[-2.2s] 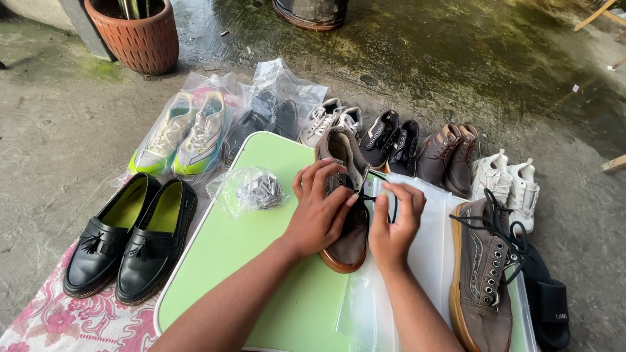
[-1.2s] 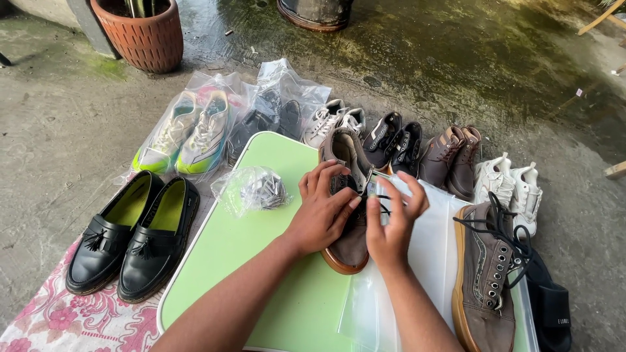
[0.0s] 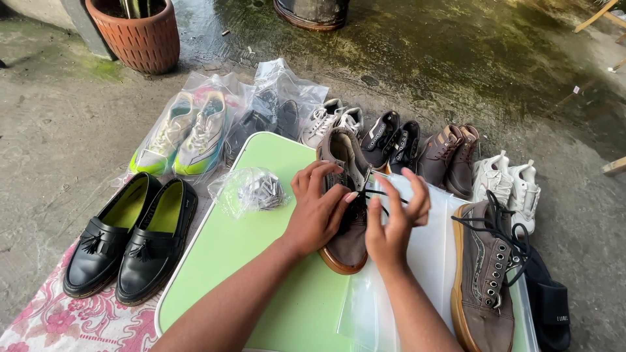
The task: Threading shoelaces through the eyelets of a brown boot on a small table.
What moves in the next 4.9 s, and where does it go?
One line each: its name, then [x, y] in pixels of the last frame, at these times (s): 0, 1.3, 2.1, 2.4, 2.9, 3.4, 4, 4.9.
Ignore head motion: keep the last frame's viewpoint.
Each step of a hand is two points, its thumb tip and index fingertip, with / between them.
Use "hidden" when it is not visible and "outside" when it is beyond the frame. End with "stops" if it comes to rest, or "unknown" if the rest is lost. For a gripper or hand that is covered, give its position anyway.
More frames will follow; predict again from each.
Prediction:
right hand: [374, 197]/[375, 182] [365, 198]/[363, 203] [395, 198]/[390, 206] [361, 200]/[359, 197] [368, 197]/[373, 181] [401, 200]/[397, 203] [383, 199]/[381, 201] [375, 197]/[377, 203]

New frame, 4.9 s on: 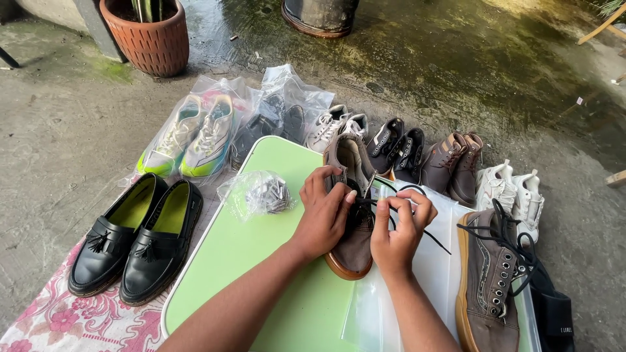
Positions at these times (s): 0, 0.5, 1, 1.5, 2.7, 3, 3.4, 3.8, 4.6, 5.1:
left hand: [352, 195]/[347, 199] [345, 190]/[342, 196] [343, 187]/[343, 182] [360, 196]/[358, 179] [343, 186]/[341, 183] [354, 194]/[347, 196] [358, 200]/[354, 200] [357, 200]/[353, 202] stops

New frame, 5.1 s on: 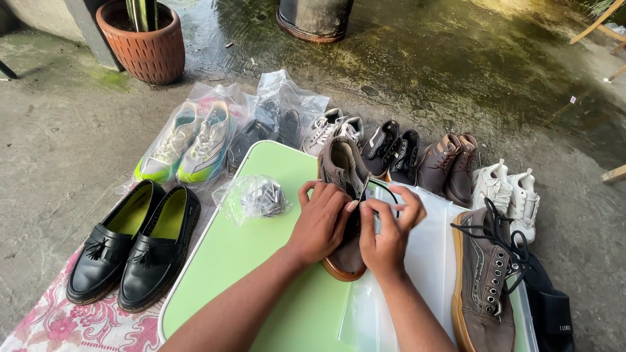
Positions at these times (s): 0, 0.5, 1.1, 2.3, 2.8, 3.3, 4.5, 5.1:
right hand: [365, 205]/[365, 208] [360, 205]/[360, 205] [387, 201]/[387, 202] [364, 207]/[360, 199] [365, 206]/[361, 201] [364, 206]/[362, 191] [399, 206]/[393, 205] [373, 202]/[373, 204]

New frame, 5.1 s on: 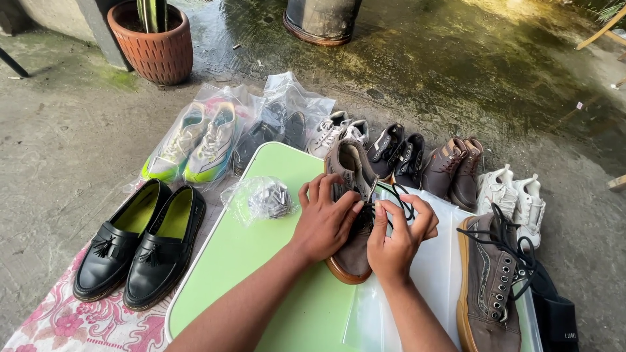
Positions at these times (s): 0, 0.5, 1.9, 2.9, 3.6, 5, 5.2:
black shoelace: [379, 202] [371, 201] [367, 206] [367, 208] [373, 212] [382, 206] [378, 208]
left hand: [359, 206]/[353, 203] [339, 202]/[350, 190] [348, 216]/[348, 198] [346, 204]/[345, 199] [350, 210]/[356, 200] [352, 214]/[363, 188] [367, 215]/[369, 203]
right hand: [380, 205]/[379, 207] [367, 209]/[363, 194] [367, 213]/[371, 199] [373, 205]/[372, 204] [391, 217]/[393, 225] [367, 210]/[360, 202] [383, 208]/[379, 198]

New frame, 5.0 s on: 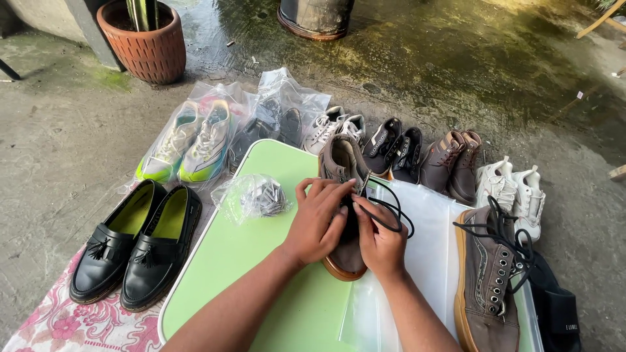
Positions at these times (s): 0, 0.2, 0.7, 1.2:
left hand: [344, 210]/[354, 184] [360, 210]/[362, 198] [364, 217]/[359, 213] [359, 214]/[362, 194]
right hand: [359, 205]/[352, 198] [375, 203]/[371, 193] [369, 204]/[362, 195] [366, 207]/[360, 198]

